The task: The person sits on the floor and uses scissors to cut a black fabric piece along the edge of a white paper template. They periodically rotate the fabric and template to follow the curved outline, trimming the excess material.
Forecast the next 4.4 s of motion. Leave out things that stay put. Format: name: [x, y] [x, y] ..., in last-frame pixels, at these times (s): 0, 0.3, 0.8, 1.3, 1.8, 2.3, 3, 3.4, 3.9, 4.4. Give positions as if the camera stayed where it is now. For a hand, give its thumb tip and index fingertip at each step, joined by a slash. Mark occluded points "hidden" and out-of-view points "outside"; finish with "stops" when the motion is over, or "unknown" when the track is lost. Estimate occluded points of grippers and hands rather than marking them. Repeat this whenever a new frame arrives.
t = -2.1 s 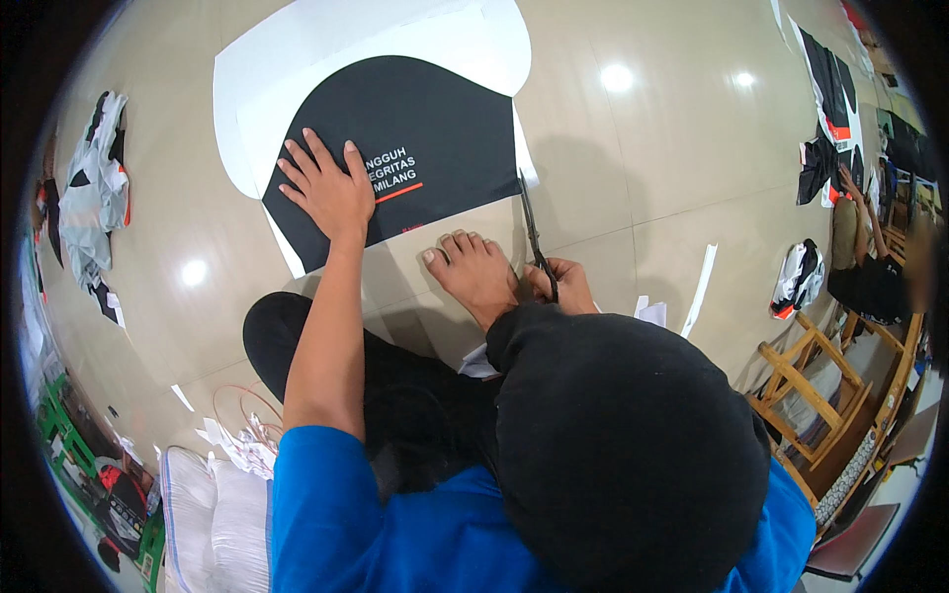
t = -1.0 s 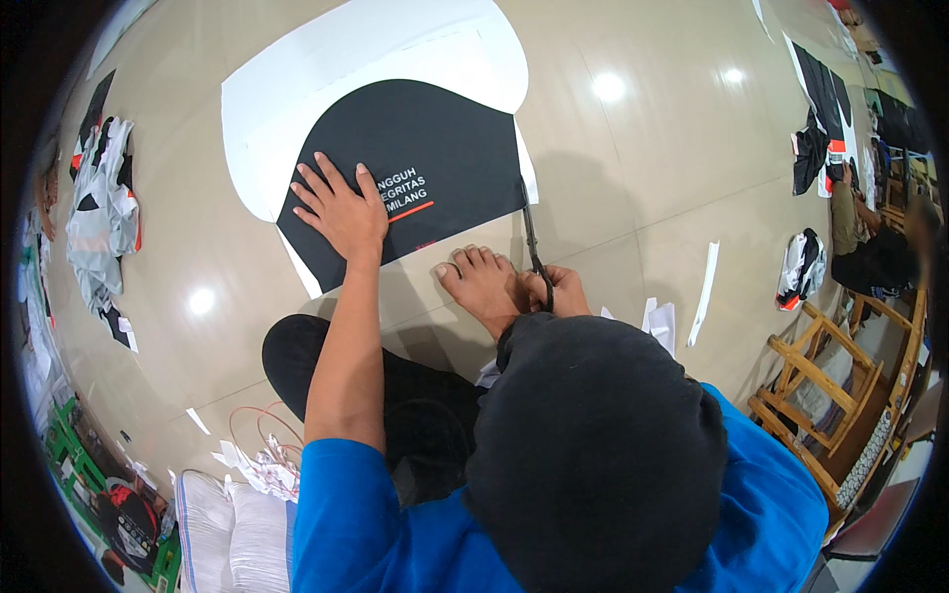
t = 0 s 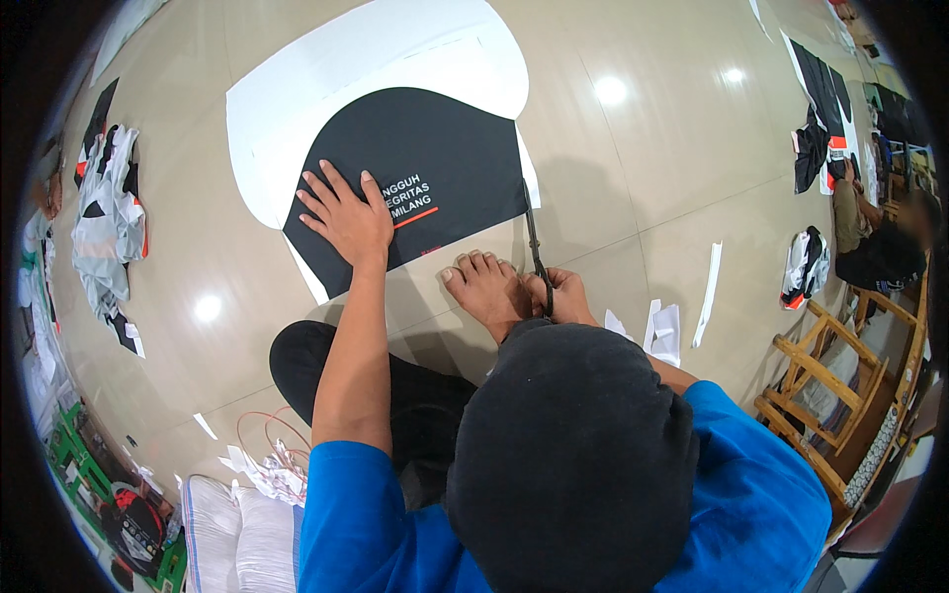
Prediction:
black scissors: [534, 245] [532, 245] [531, 246] [531, 247] [531, 241] [530, 233] [532, 227] [529, 218] [528, 222] [526, 208]
right hand: [526, 277]/[531, 293] [525, 278]/[531, 294] [523, 278]/[528, 296] [523, 279]/[528, 295] [523, 270]/[525, 288] [520, 263]/[525, 280] [522, 257]/[527, 275] [518, 248]/[525, 263] [517, 252]/[523, 268] [517, 235]/[524, 252]

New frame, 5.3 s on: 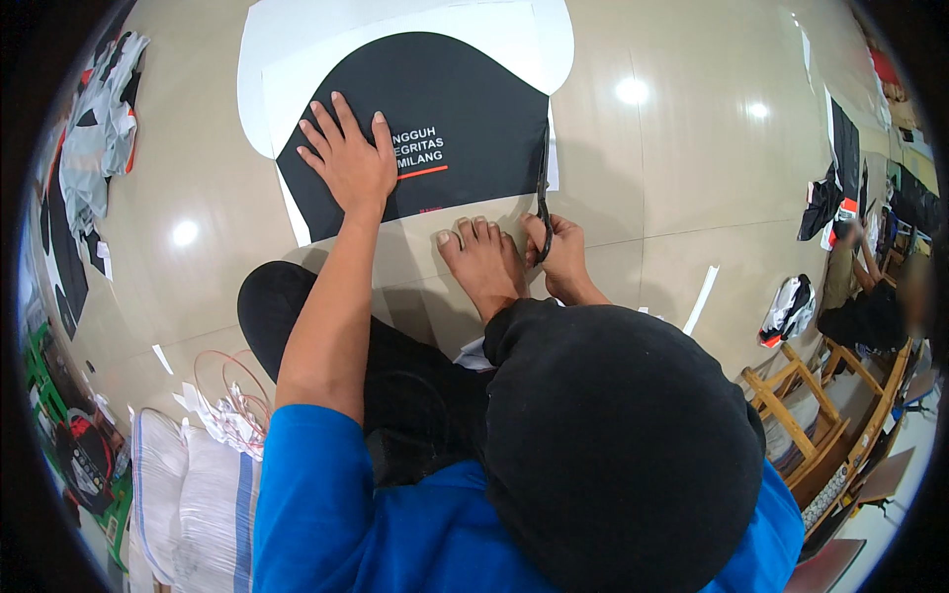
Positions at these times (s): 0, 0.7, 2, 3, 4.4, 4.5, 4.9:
black scissors: [541, 187] [543, 168] [542, 158] [540, 155] [602, 116] stops
right hand: [525, 216]/[529, 233] [525, 192]/[529, 211] [525, 182]/[531, 198] [524, 178]/[529, 196] [623, 146]/[641, 147] stops

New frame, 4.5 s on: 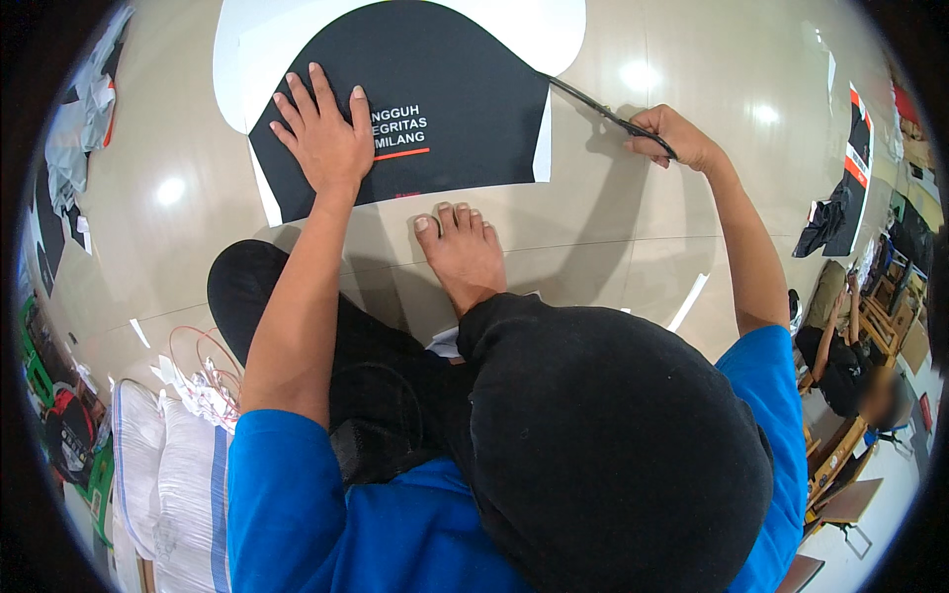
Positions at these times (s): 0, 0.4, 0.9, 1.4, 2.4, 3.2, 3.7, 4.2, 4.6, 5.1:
black scissors: [607, 113] [607, 116] [603, 120] [595, 113] [592, 116] [578, 104] [578, 105] [568, 99] stops
right hand: [627, 146]/[647, 149] [626, 147]/[640, 152] [620, 153]/[638, 160] [612, 145]/[634, 153] [609, 150]/[629, 158] [590, 136]/[614, 148] [589, 139]/[614, 151] [578, 133]/[604, 148] stops

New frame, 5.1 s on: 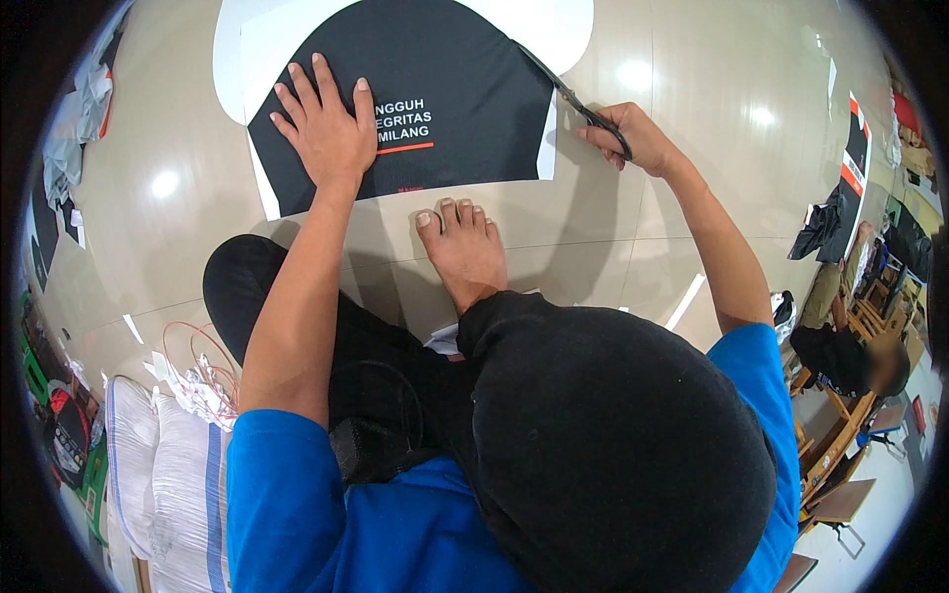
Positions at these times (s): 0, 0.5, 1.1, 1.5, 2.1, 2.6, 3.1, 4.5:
black scissors: [569, 96] [560, 82] [554, 77] [554, 77] [548, 70] [545, 67] [547, 68] [538, 55]
right hand: [577, 133]/[601, 146] [565, 112]/[595, 132] [559, 114]/[588, 131] [563, 116]/[592, 131] [556, 106]/[584, 119] [554, 105]/[582, 117] [557, 108]/[580, 119] [549, 92]/[573, 102]

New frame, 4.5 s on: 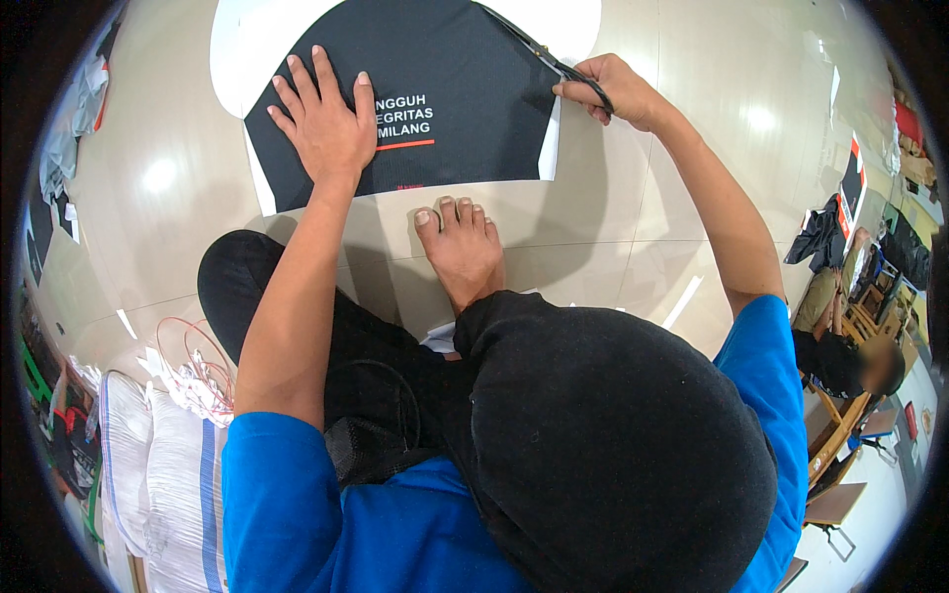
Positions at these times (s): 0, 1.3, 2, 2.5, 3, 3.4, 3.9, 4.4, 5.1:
black scissors: [543, 53] [530, 35] [517, 23] [518, 22] [516, 16] [506, 8] [510, 8] [559, 14] outside
right hand: [553, 91]/[577, 102] [542, 74]/[570, 84] [527, 58]/[560, 71] [533, 59]/[559, 67] [536, 56]/[561, 60] [523, 37]/[555, 49] [530, 38]/[562, 46] [576, 41]/[612, 50] outside

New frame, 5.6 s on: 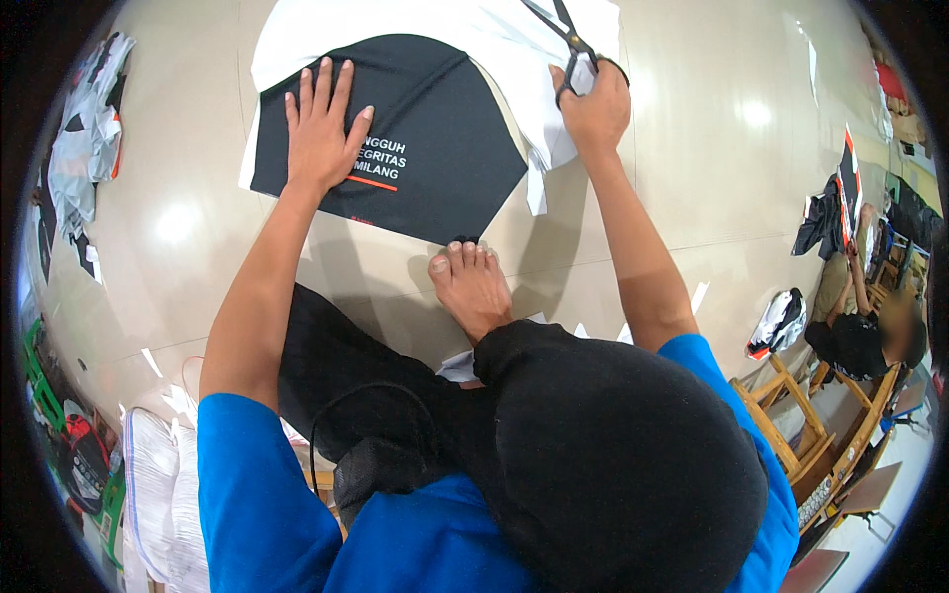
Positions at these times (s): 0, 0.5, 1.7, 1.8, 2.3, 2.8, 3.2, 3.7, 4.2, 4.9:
black scissors: [574, 42] [594, 55] [572, 43] [552, 46] [561, 56] [572, 54] stops
black printed fabric piece: [389, 138] [384, 135] [348, 149] [347, 142] [344, 139] [347, 139] [349, 141] [349, 141] [359, 139] [359, 141]
white template sheet: [445, 15] [453, 4] outside outside outside outside stops
left hand: [367, 107]/[350, 62] [387, 121]/[349, 79] [335, 148]/[295, 110] [354, 149]/[312, 109] [387, 137]/[344, 95] [389, 138]/[345, 100] unknown
right hand: [554, 71]/[595, 64] [566, 79]/[609, 75] [545, 73]/[589, 67] [529, 75]/[571, 61] [540, 81]/[582, 69] [551, 77]/[592, 71] stops

